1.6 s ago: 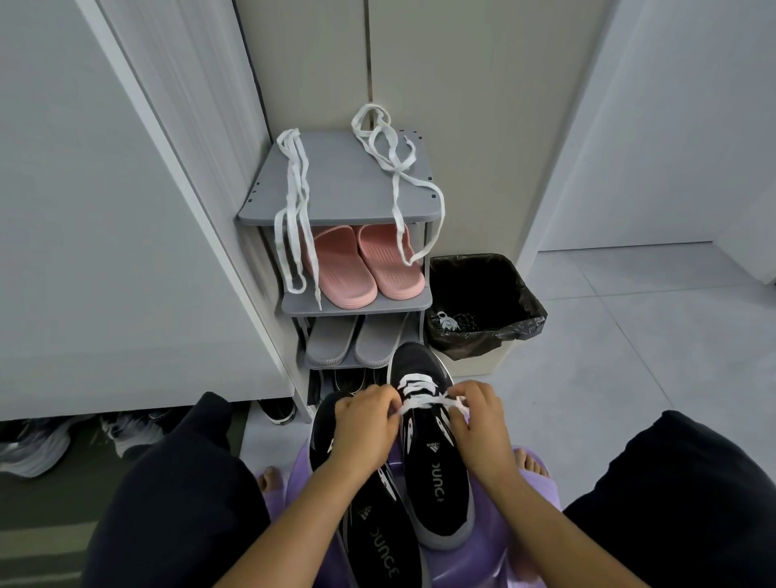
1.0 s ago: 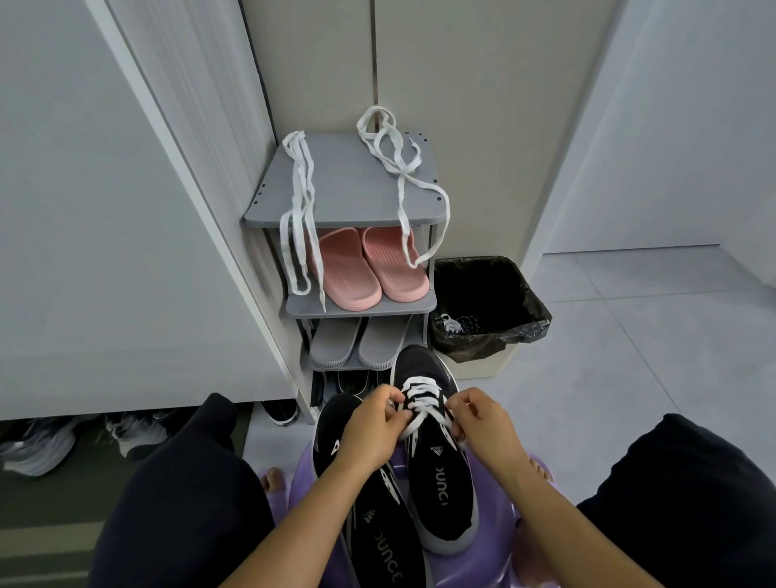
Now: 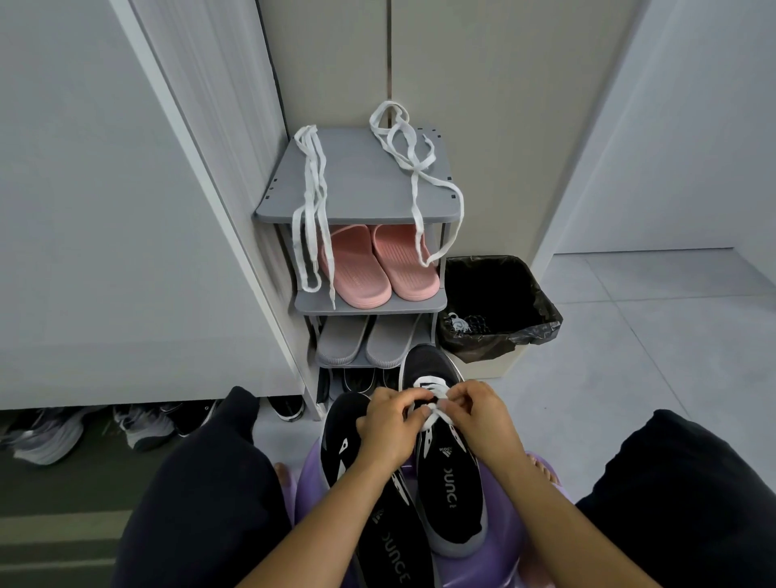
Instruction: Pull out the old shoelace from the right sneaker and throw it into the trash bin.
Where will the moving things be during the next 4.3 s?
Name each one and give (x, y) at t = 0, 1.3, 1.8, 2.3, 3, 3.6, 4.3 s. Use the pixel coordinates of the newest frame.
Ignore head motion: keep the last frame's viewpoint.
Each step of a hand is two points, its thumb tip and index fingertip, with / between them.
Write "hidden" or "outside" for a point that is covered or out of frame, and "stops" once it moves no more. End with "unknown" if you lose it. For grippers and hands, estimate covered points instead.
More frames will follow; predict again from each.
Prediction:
white shoelace: (433, 399) (439, 397) (448, 395) (449, 390) (449, 395) stops
left hand: (432, 400)/(435, 388) (444, 412)/(437, 389) (435, 412)/(428, 389) (440, 410)/(429, 387) (436, 411)/(428, 389) stops
right hand: (443, 397)/(447, 397) (460, 386)/(460, 393) (469, 374)/(473, 380) (455, 391)/(468, 401) (462, 379)/(474, 397) (511, 353)/(507, 373) (505, 361)/(504, 378)

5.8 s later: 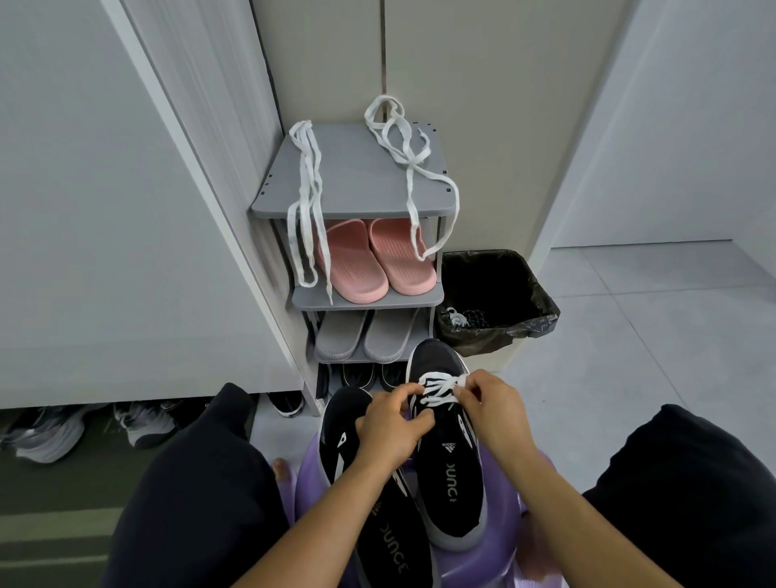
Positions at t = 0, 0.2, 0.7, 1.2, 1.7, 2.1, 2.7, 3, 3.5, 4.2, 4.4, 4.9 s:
white shoelace: (439, 389) (438, 387) (443, 386) (442, 385) (442, 389) (442, 391) (444, 391) (442, 389) (438, 393) (421, 394) stops
left hand: (431, 405)/(426, 383) (430, 406)/(425, 382) (442, 400)/(445, 375) (444, 398)/(439, 385) (436, 391)/(430, 388) (439, 393)/(436, 389) (436, 392)/(440, 392) (439, 400)/(444, 413) (437, 401)/(436, 385) (415, 410)/(413, 406) (418, 409)/(420, 405) (418, 400)/(406, 394)
right hand: (457, 386)/(466, 396) (458, 378)/(467, 388) (456, 388)/(471, 404) (452, 386)/(463, 400) (441, 396)/(452, 406) (450, 406)/(448, 404) (449, 401)/(445, 403) (448, 397)/(447, 400) (458, 392)/(457, 397) (432, 404)/(434, 386) (424, 419)/(434, 382) (443, 425)/(444, 380)

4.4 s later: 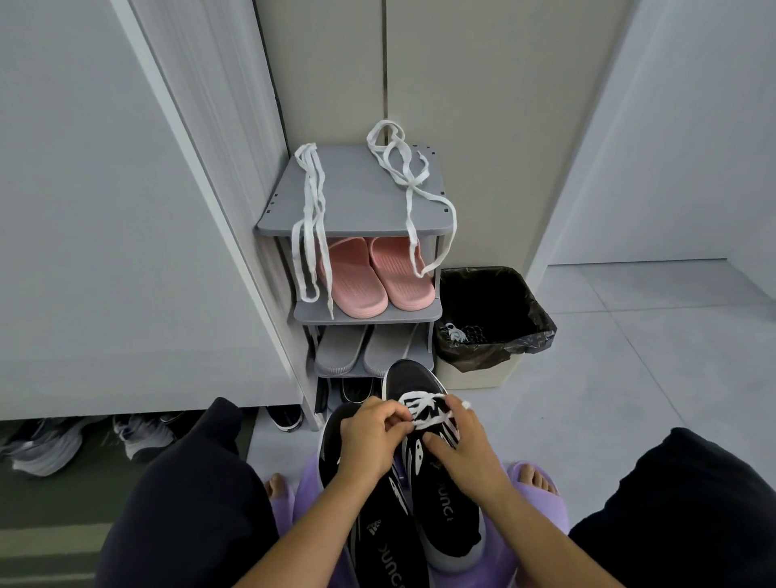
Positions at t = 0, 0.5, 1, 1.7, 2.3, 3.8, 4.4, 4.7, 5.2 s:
white shoelace: (424, 410) (422, 407) (417, 403) (405, 403) (402, 399) (406, 399) (415, 393) stops
left hand: (416, 423)/(418, 419) (416, 414)/(405, 408) (409, 409)/(394, 422) (365, 365)/(366, 379) (408, 410)/(394, 430) (408, 404)/(391, 415) (387, 396)/(387, 409) (411, 410)/(409, 409) (399, 406)/(404, 408)
right hand: (422, 433)/(432, 397) (441, 439)/(442, 394) (428, 432)/(434, 396) (431, 427)/(432, 395) (428, 427)/(431, 395) (432, 427)/(437, 394) (455, 428)/(447, 397) (426, 417)/(431, 409) (412, 418)/(416, 416)

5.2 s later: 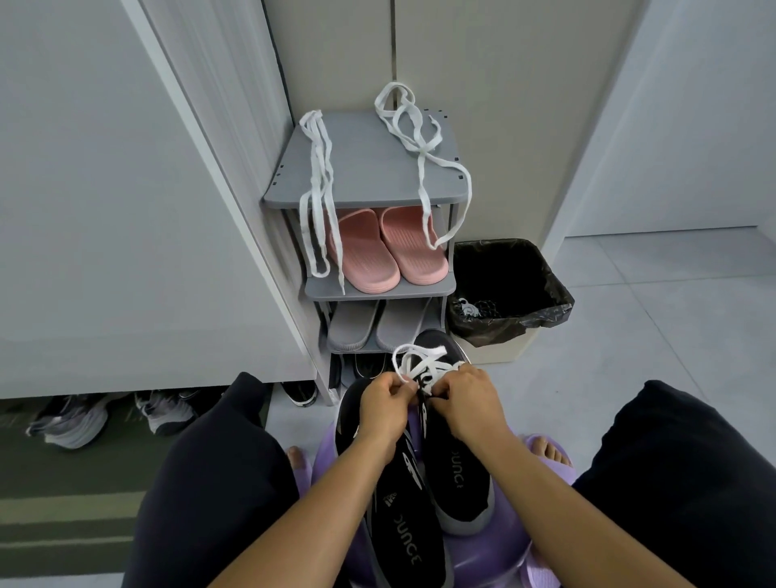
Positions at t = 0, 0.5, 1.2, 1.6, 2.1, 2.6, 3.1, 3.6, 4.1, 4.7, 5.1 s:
white shoelace: (424, 366) (427, 367) (427, 362) (431, 370) (439, 376) (434, 384) (441, 379) (455, 378) (451, 375) (462, 374) (462, 373)
left hand: (413, 381)/(418, 383) (421, 387)/(425, 384) (407, 384)/(406, 381) (387, 381)/(379, 353) (422, 373)/(426, 366) (417, 381)/(415, 374) (434, 387)/(421, 366) (447, 408)/(429, 373) (436, 403)/(422, 368) (432, 404)/(429, 364) (428, 401)/(425, 375)
right hand: (427, 393)/(430, 391) (434, 385)/(434, 386) (435, 396)/(429, 390) (469, 385)/(465, 373) (458, 385)/(458, 385) (445, 380)/(450, 378) (451, 360)/(454, 372) (472, 354)/(476, 357) (467, 376)/(478, 388) (500, 353)/(499, 356) (508, 336)/(512, 357)

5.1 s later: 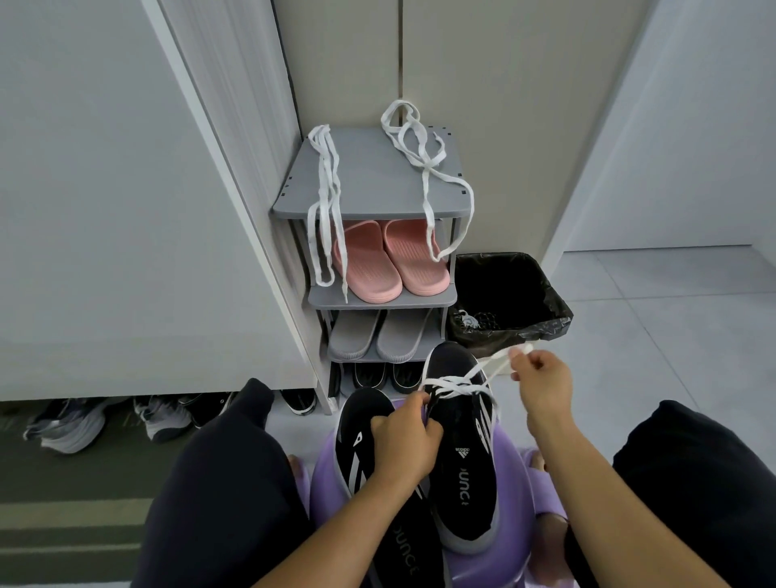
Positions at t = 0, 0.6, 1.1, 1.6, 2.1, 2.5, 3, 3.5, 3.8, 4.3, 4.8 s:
black sneaker with white stripes: (461, 449) (454, 452) (459, 475) stops
white shoelace: (462, 383) (440, 388) (452, 407) (449, 408) (450, 407) (443, 409) (451, 407) (458, 408) (453, 409) (462, 406) (459, 406)
left hand: (429, 410)/(425, 384) (426, 420)/(428, 396) (423, 439)/(424, 427) (430, 434)/(426, 420) (435, 421)/(427, 407) (434, 420)/(428, 408) (425, 421)/(429, 407) (425, 419)/(428, 410) (437, 426)/(434, 399) (455, 420)/(459, 402) (459, 410)/(458, 411)
right hand: (508, 348)/(511, 368) (453, 380)/(472, 401) (490, 357)/(493, 376) (477, 383)/(479, 402) (496, 367)/(498, 380) (463, 401)/(472, 414) (484, 377)/(490, 385) (504, 368)/(508, 376) (464, 395)/(478, 407) (451, 415)/(474, 425) (459, 411)/(465, 415)

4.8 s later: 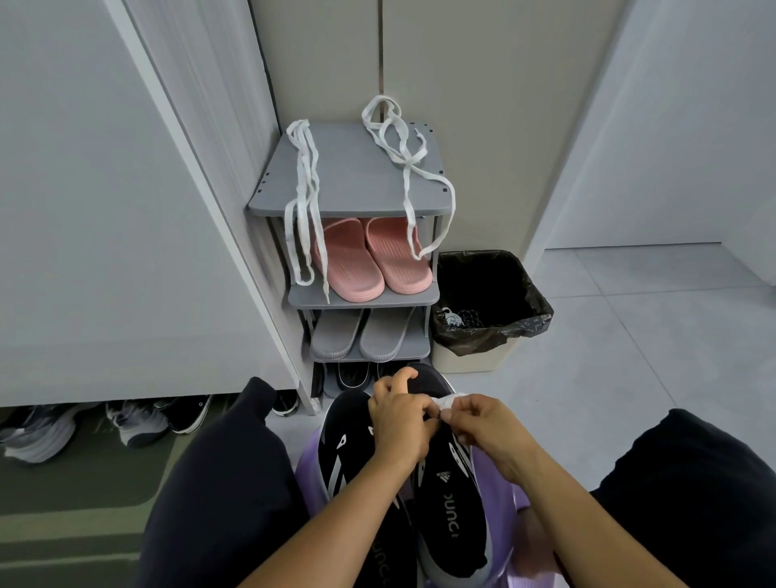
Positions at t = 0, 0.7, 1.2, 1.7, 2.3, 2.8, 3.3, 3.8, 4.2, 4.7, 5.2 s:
white shoelace: (441, 405) (432, 403) (427, 405) (427, 406) (423, 404) (410, 399) (394, 408) (407, 409) (405, 406) (408, 404) (371, 399)
left hand: (441, 410)/(440, 410) (416, 406)/(417, 399) (415, 411)/(416, 415) (411, 393)/(394, 394) (394, 386)/(391, 398) (370, 356)/(365, 375) (359, 358)/(358, 373) (384, 402)/(390, 402) (390, 401)/(388, 411) (394, 405)/(393, 393) (327, 348)/(320, 337)
right hand: (442, 411)/(447, 414) (463, 398)/(462, 396) (431, 427)/(437, 405) (442, 421)/(442, 411) (437, 423)/(441, 428) stops

